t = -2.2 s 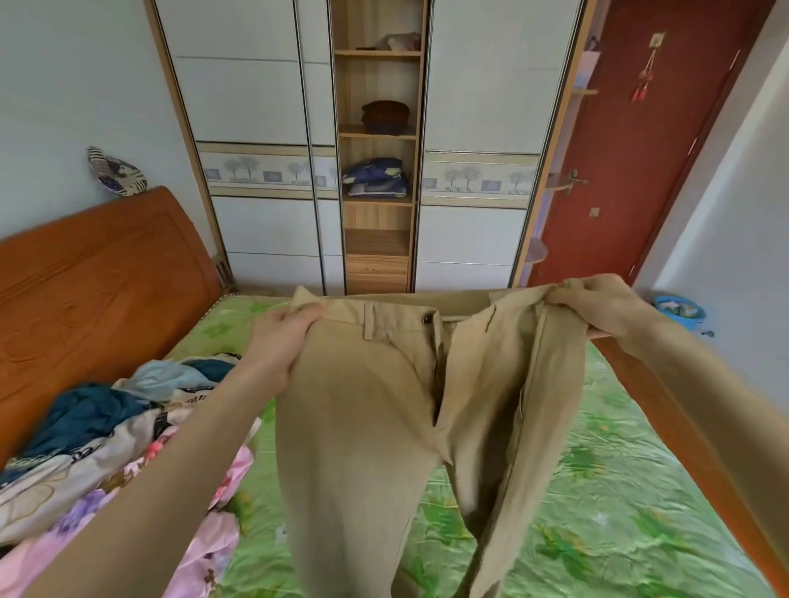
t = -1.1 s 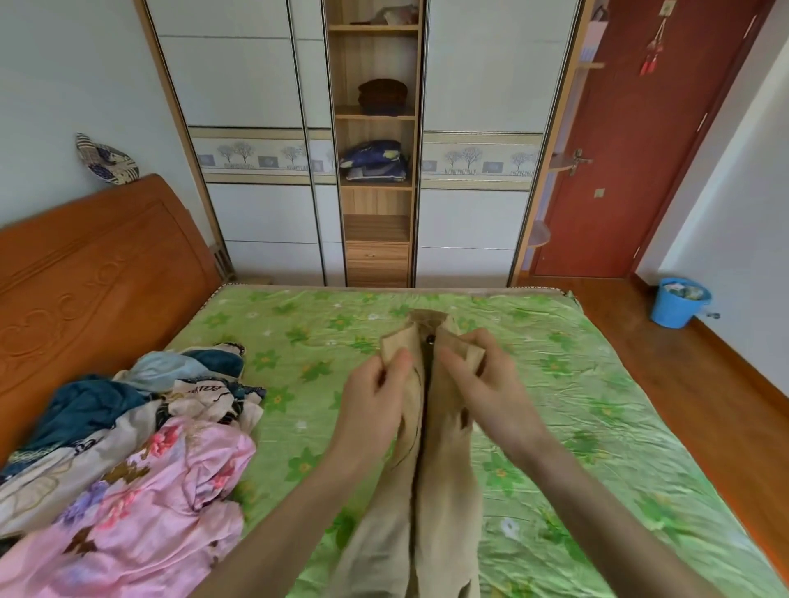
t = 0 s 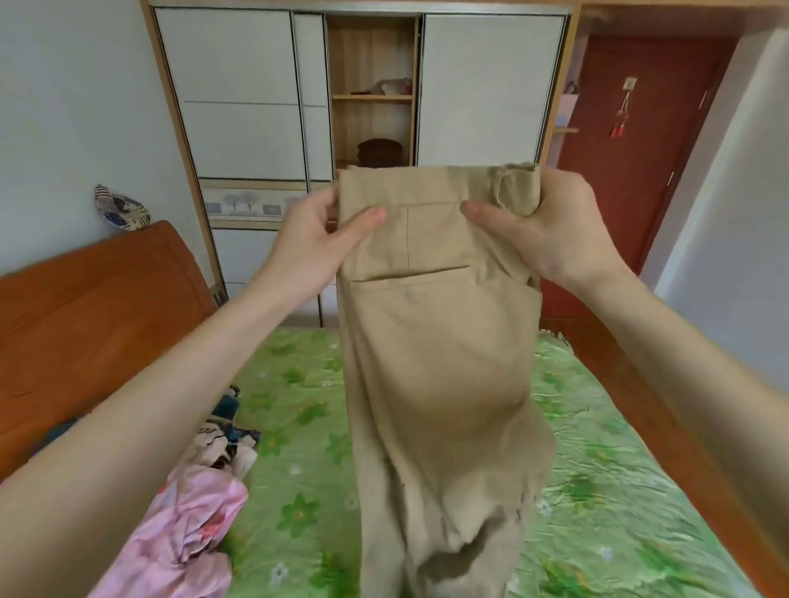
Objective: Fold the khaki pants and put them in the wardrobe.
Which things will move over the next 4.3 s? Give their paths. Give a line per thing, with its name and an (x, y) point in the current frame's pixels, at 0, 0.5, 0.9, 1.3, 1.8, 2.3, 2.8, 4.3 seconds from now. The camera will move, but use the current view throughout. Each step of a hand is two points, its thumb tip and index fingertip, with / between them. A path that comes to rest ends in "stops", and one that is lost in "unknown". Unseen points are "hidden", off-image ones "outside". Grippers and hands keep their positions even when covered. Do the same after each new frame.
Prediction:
khaki pants: (444, 395) (460, 328) (480, 356) (449, 403) (431, 215) (421, 450) (421, 553) (422, 586)
left hand: (374, 216)/(376, 206) (370, 146)/(379, 143) (410, 193)/(429, 201) (397, 250)/(381, 248) (415, 73)/(397, 62) (378, 516)/(383, 488) outside outside
right hand: (465, 208)/(488, 216) (481, 145)/(510, 132) (530, 199)/(513, 202) (460, 251)/(497, 240) (494, 88)/(501, 89) (461, 549)/(447, 513) outside outside

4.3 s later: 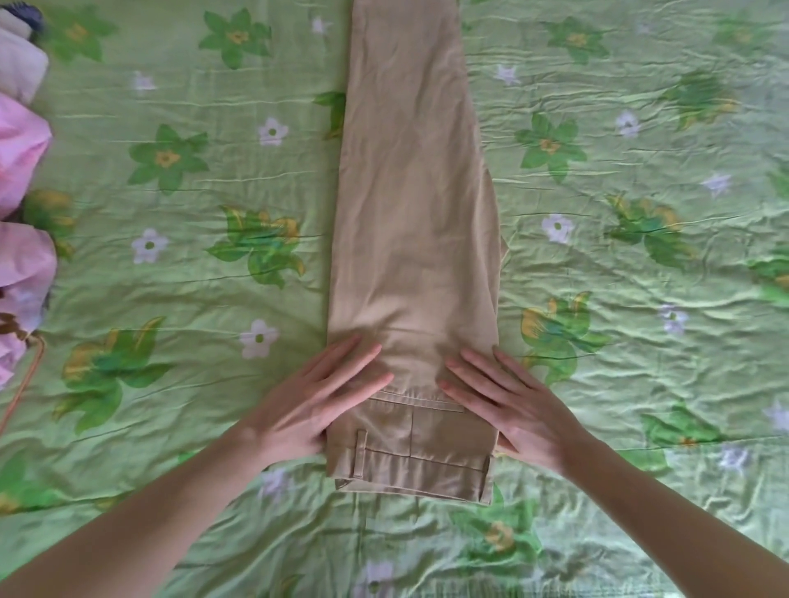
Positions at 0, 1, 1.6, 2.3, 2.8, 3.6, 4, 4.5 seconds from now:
khaki pants: (414, 247) (418, 229) (417, 219) (417, 210) (418, 226) (424, 255) (418, 246) (418, 240)
left hand: (335, 415)/(381, 367) (361, 328)/(362, 346) (411, 362)/(407, 314) (370, 418)/(395, 332) (377, 417)/(405, 348) (352, 342)/(363, 354) (359, 339)/(360, 341) (403, 360)/(393, 311)
right hand: (477, 429)/(448, 372) (484, 328)/(497, 349) (434, 375)/(460, 310) (473, 415)/(470, 332) (491, 441)/(467, 372) (521, 356)/(517, 344) (492, 301)/(495, 318) (457, 353)/(472, 300)

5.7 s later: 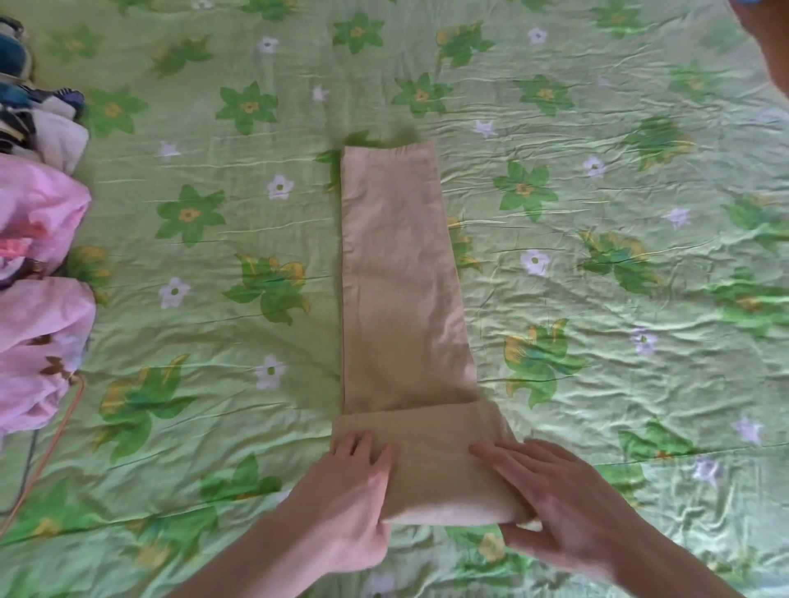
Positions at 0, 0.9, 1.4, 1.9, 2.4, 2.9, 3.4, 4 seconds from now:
khaki pants: (409, 364) (404, 340) (404, 332) (406, 336) (407, 353) (407, 355) (399, 323) (399, 317)
left hand: (382, 502)/(394, 432) (339, 360)/(340, 377) (397, 387)/(382, 341) (388, 454)/(375, 374) (383, 446)/(388, 374) (359, 382)/(353, 363) (348, 317)/(314, 297) (403, 363)/(382, 309)
right hand: (499, 542)/(472, 452) (475, 330)/(482, 335) (435, 383)/(459, 331) (437, 429)/(447, 365) (462, 463)/(449, 383) (473, 369)/(488, 346) (447, 311)/(460, 273) (416, 348)/(424, 296)

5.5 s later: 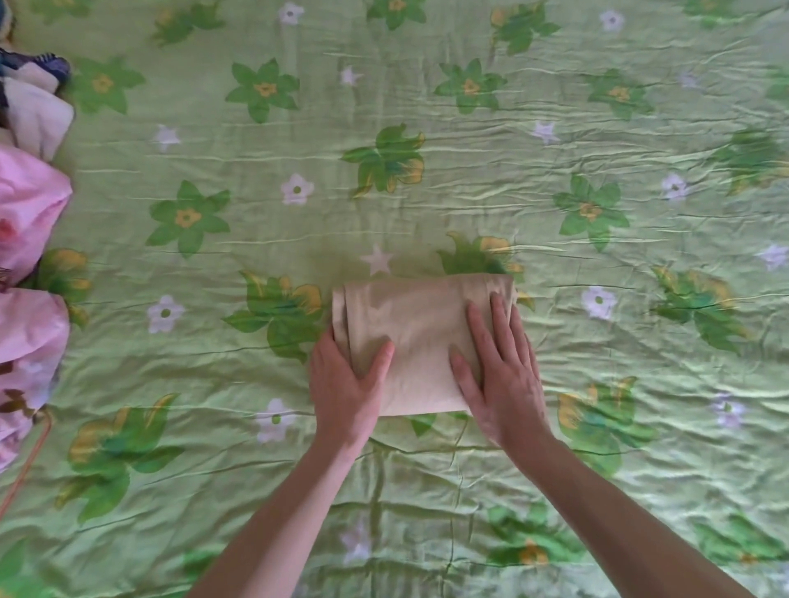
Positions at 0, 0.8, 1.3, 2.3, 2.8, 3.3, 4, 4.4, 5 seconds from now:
khaki pants: (422, 345) (428, 347) (483, 367) hidden hidden hidden hidden hidden hidden
left hand: (394, 338)/(348, 330) (395, 329)/(356, 325) (431, 387)/(390, 331) unknown
right hand: (458, 356)/(479, 305) (464, 336)/(495, 339) (550, 410)/(540, 370) unknown

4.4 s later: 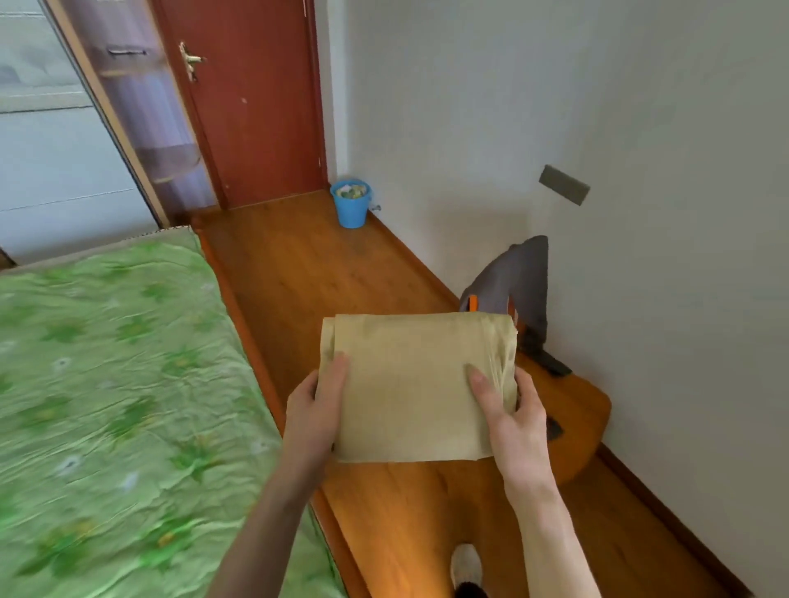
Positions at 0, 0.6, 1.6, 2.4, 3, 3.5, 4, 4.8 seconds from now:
khaki pants: (417, 387) (431, 274) (314, 144) (250, 91) (203, 83) (135, 60) (79, 61) (14, 62)
left hand: (345, 352)/(355, 368) (372, 269)/(373, 287) (268, 137)/(273, 152) (216, 86)/(222, 93) (168, 77)/(178, 90) (100, 57)/(113, 71) (51, 60)/(63, 73) outside/(8, 73)
right hand: (473, 369)/(495, 355) (466, 245)/(467, 234) (341, 127)/(345, 120) (269, 79)/(274, 77) (217, 69)/(220, 70) (146, 42)/(150, 48) (85, 47)/(84, 49) (14, 52)/(6, 50)

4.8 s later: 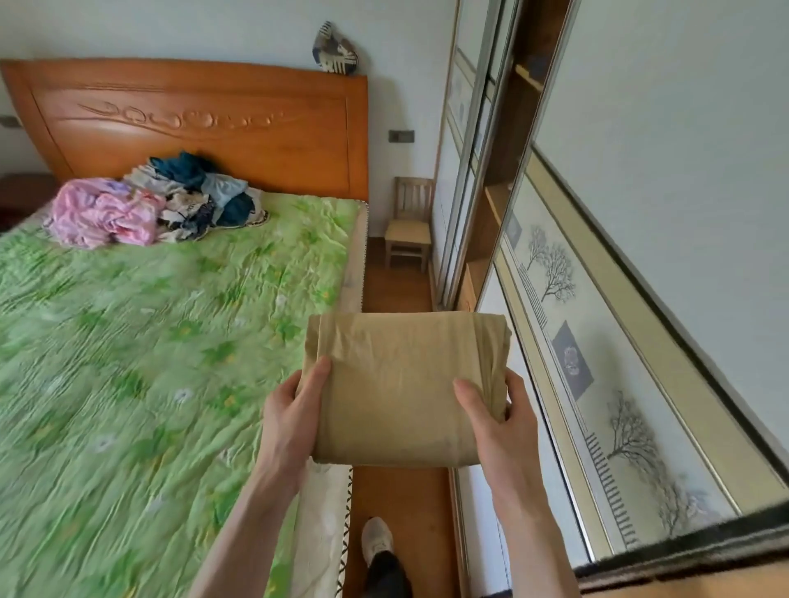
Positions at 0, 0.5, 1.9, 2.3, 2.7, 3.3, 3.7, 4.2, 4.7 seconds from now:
khaki pants: (404, 387) (398, 222) (442, 113) (452, 82) (478, 28) outside (617, 12) (617, 25) (598, 4)
left hand: (326, 356)/(338, 379) (345, 208)/(353, 223) (416, 98)/(418, 113) (433, 62)/(435, 77) (460, 13)/(468, 17) outside outside outside outside
right hand: (458, 382)/(475, 364) (434, 211)/(452, 206) (462, 107)/(479, 109) (471, 78)/(484, 74) (486, 7)/(510, 10) outside outside outside outside

